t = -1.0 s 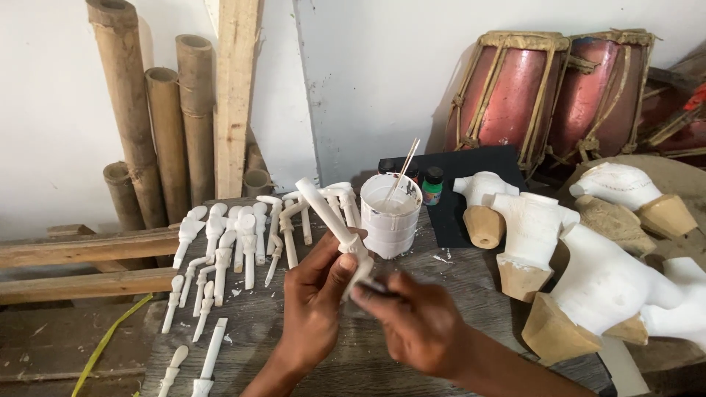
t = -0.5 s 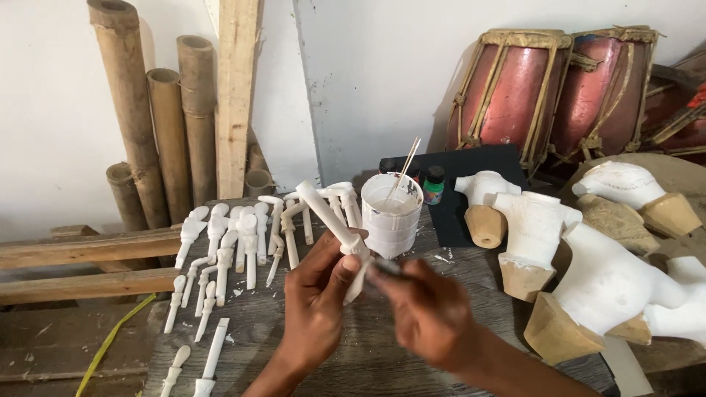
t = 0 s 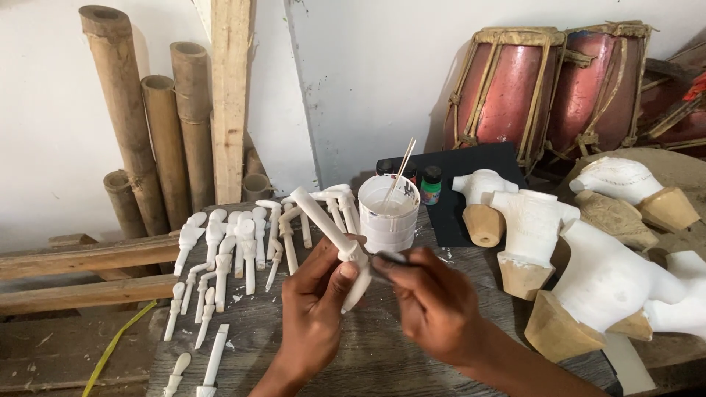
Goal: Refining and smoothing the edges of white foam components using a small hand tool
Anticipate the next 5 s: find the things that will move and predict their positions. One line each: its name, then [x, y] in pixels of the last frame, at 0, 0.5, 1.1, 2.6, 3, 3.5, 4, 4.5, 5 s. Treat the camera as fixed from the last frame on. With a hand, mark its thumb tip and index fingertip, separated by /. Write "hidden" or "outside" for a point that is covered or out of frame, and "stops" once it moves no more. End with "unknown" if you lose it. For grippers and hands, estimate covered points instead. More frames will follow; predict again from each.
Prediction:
white carved puppet arm: [344, 244] [344, 246] [352, 247] [348, 236] [352, 236] [355, 247] [345, 244] [342, 254] [360, 266]
folded dark grey sandpaper: [388, 260] [378, 274] [385, 269] [369, 278] [379, 253] [400, 237] [401, 263] [409, 264] [413, 265]
left hand: [355, 263]/[368, 240] [358, 263]/[364, 235] [359, 266]/[359, 230] [357, 254]/[364, 237] [361, 253]/[369, 247] [365, 267]/[373, 237] [360, 266]/[357, 234] [360, 270]/[364, 242] [371, 272]/[367, 252]
right hand: [400, 273]/[381, 265] [392, 289]/[368, 277] [393, 292]/[371, 286] [388, 289]/[366, 280] [393, 279]/[370, 270] [413, 249]/[392, 236] [396, 274]/[388, 261] [390, 273]/[390, 254] [386, 271]/[392, 257]

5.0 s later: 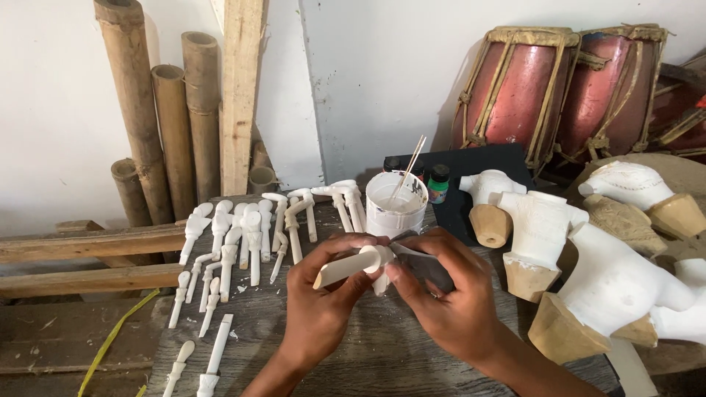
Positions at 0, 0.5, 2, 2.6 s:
white carved puppet arm: [366, 260] [347, 243] [379, 280] [381, 287]
folded dark grey sandpaper: [420, 260] [415, 265] [398, 239] [389, 249]
left hand: [377, 266]/[374, 246] [361, 251]/[359, 236] [377, 268]/[374, 254] [378, 269]/[375, 256]
right hand: [393, 266]/[399, 252] [387, 273]/[392, 254] [408, 254]/[396, 236] [412, 254]/[391, 243]

